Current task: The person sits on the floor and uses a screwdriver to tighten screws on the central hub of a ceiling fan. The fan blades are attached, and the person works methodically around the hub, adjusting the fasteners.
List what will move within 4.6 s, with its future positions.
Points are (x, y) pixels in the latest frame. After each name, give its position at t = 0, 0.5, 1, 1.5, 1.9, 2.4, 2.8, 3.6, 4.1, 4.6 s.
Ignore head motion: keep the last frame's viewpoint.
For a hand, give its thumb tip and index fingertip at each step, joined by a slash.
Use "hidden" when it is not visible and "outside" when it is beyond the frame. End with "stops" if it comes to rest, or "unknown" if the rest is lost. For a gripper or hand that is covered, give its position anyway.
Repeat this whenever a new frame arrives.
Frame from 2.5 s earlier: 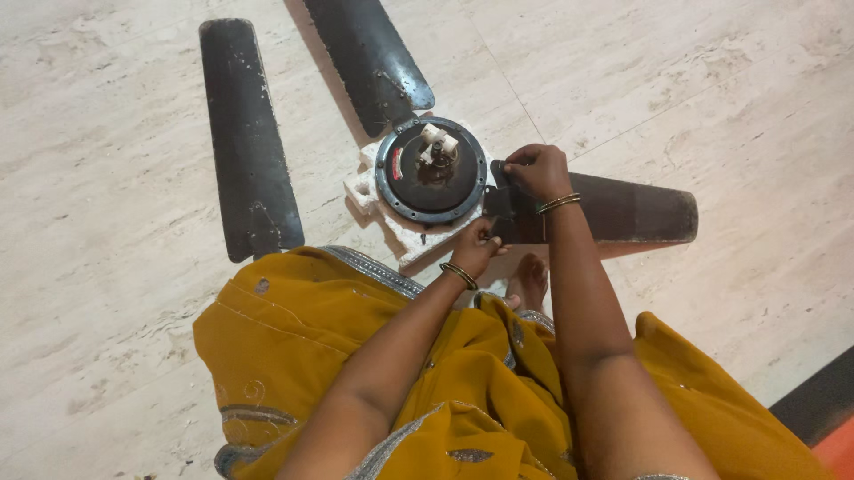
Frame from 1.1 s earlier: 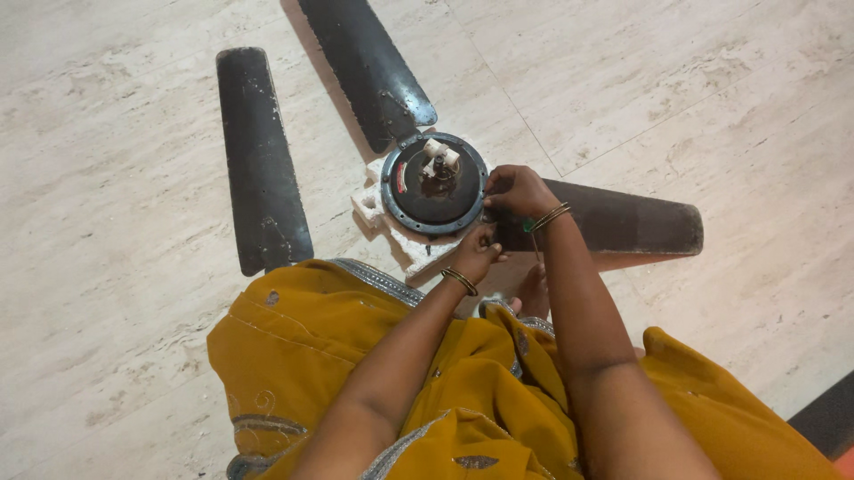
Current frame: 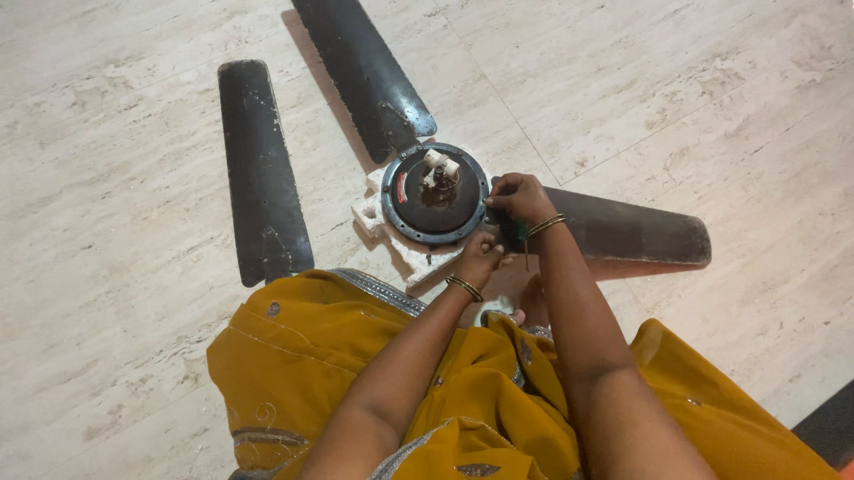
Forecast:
left hand: (500, 247)/(498, 241) (505, 251)/(494, 224) (509, 252)/(493, 221) (499, 249)/(486, 221) (498, 243)/(485, 216) (494, 244)/(483, 217) (488, 246)/(480, 214) (499, 237)/(486, 227) (495, 232)/(479, 208) (489, 228)/(473, 195)
right hand: (488, 202)/(494, 198) (493, 193)/(496, 190) (495, 186)/(499, 184) (485, 182)/(491, 178) (483, 179)/(488, 174) (485, 178)/(487, 175) (485, 178)/(487, 175) (485, 182)/(484, 180) (479, 181)/(482, 178) (484, 182)/(485, 168)

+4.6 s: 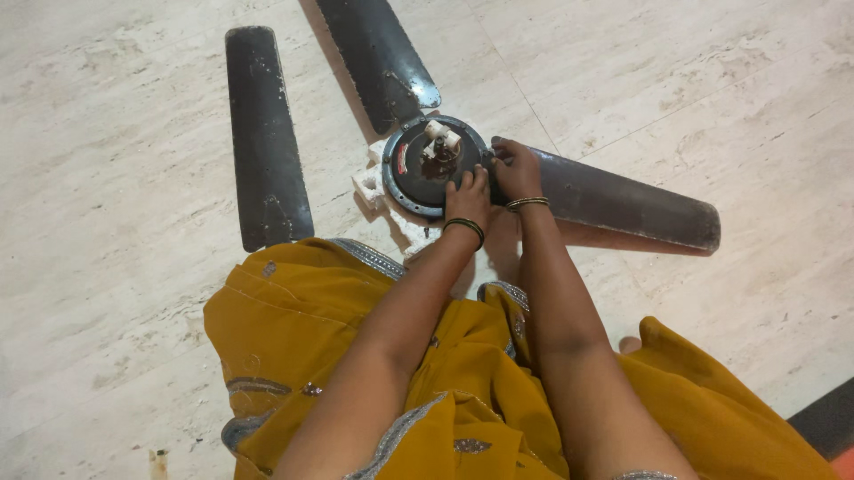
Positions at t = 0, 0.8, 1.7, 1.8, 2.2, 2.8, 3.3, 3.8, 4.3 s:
green-handled screwdriver: hidden (545, 179) (536, 145) (534, 144) (518, 142) (516, 140) (494, 134) (499, 127) (492, 129)
left hand: (498, 207)/(484, 172) (487, 195)/(486, 171) (494, 202)/(480, 170) (493, 198)/(481, 168) (485, 195)/(479, 167) (493, 197)/(479, 167) (479, 191)/(478, 165) (480, 189)/(479, 165) (483, 202)/(478, 169)
right hand: (494, 159)/(497, 145) (568, 158)/(577, 141) (555, 132)/(568, 126) (550, 133)/(563, 126) (531, 140)/(540, 123) (529, 137)/(533, 121) (498, 118)/(504, 109) (515, 123)/(504, 91) (492, 120)/(492, 101)

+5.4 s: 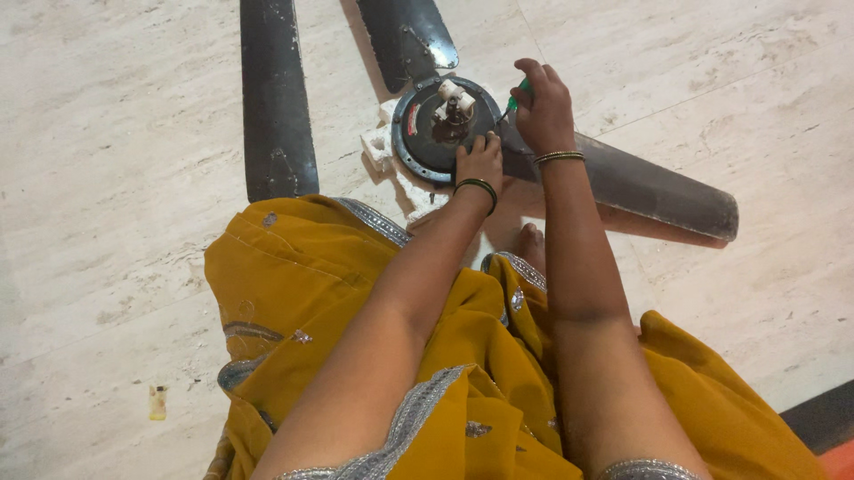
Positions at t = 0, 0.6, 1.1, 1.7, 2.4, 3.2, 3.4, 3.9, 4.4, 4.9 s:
left hand: (494, 163)/(496, 141) (494, 163)/(495, 141) (493, 162)/(496, 139) (492, 164)/(494, 135) (491, 164)/(494, 139) (492, 158)/(494, 136) (493, 165)/(494, 140) (492, 166)/(493, 139) (506, 176)/(492, 139) (491, 166)/(493, 139)
right hand: (520, 92)/(520, 67) (524, 88)/(526, 70) (522, 89)/(531, 77) (540, 103)/(526, 80) (521, 88)/(527, 86) (529, 98)/(521, 71) (520, 94)/(531, 82) (528, 103)/(524, 64) (528, 94)/(526, 73) (525, 87)/(534, 73)

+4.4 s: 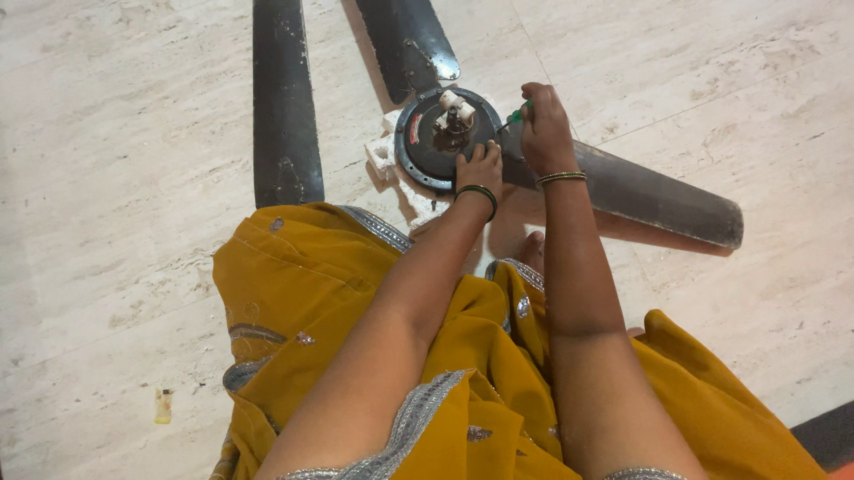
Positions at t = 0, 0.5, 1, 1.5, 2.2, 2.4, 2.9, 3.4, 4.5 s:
green-handled screwdriver: (518, 115) (517, 115) (512, 121) (537, 113) (529, 115) (524, 116) (529, 114) (522, 117) (522, 122)
left hand: (509, 186)/(495, 150) (494, 177)/(496, 150) (510, 185)/(496, 146) (497, 175)/(498, 148) stops
right hand: (528, 106)/(527, 86) (525, 100)/(534, 87) (516, 114)/(517, 94) (550, 101)/(557, 83) (538, 106)/(543, 90) (530, 105)/(540, 90) (535, 96)/(548, 91) (529, 103)/(537, 90) (530, 104)/(542, 96)

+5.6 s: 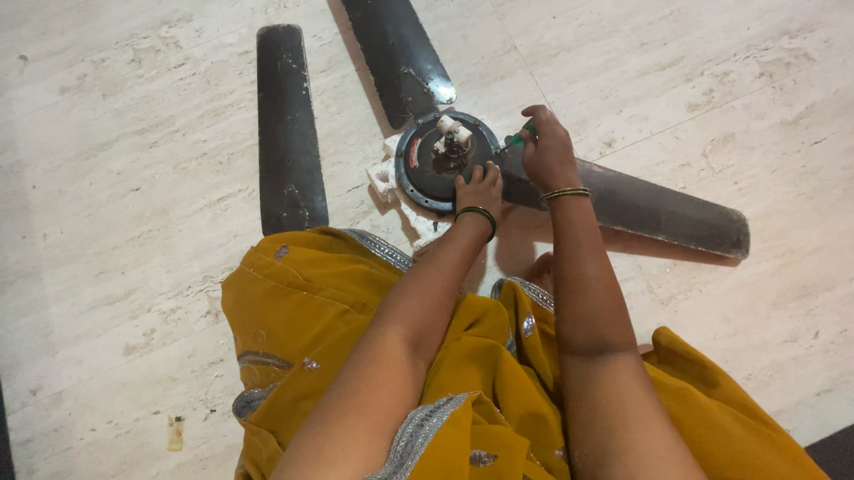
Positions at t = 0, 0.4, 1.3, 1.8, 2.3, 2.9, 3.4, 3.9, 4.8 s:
green-handled screwdriver: (516, 139) (513, 141) (525, 141) (526, 138) (525, 141) (522, 141) (530, 146) (536, 151) hidden
left hand: (499, 200)/(497, 170) (495, 196)/(497, 169) (510, 205)/(499, 171) (505, 202)/(498, 172) (499, 201)/(498, 173) (497, 199)/(498, 171) (506, 206)/(501, 174) (501, 200)/(503, 174) (503, 224)/(504, 189)
right hand: (527, 132)/(527, 114) (518, 127)/(530, 121) (534, 128)/(545, 127) (533, 125)/(545, 125) (534, 128)/(543, 126) (530, 131)/(537, 126) (508, 156)/(513, 148) (523, 149)/(523, 142) (507, 160)/(501, 160)

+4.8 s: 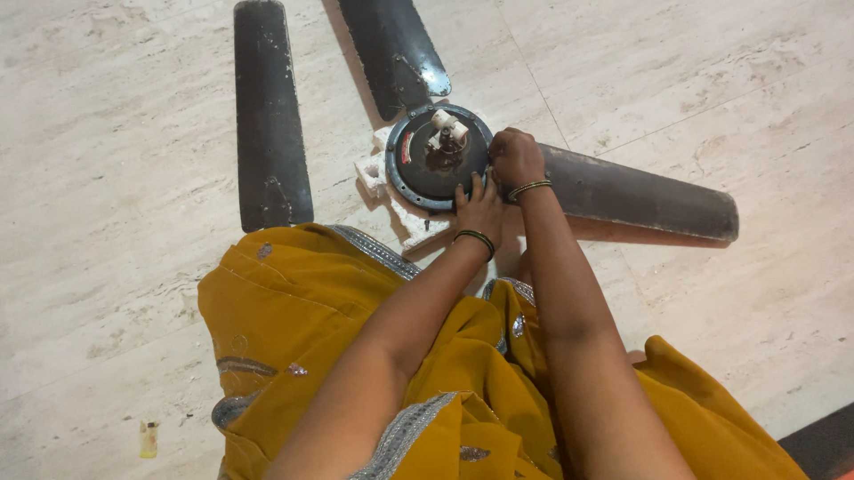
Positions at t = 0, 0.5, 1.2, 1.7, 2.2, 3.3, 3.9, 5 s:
green-handled screwdriver: hidden hidden (506, 206) (539, 151) (529, 136) (510, 135) (483, 145) (547, 149)
left hand: (494, 216)/(495, 181) (498, 202)/(494, 174) (499, 197)/(493, 167) (503, 198)/(494, 162) (491, 194)/(494, 165) (490, 189)/(495, 163) (496, 190)/(496, 163) (496, 185)/(499, 158)
right hand: (499, 151)/(493, 151) (496, 148)/(493, 146) (498, 148)/(497, 139) (552, 130)/(557, 132) (529, 136)/(537, 125) (514, 137)/(511, 126) (483, 153)/(486, 127) (546, 132)/(557, 113)

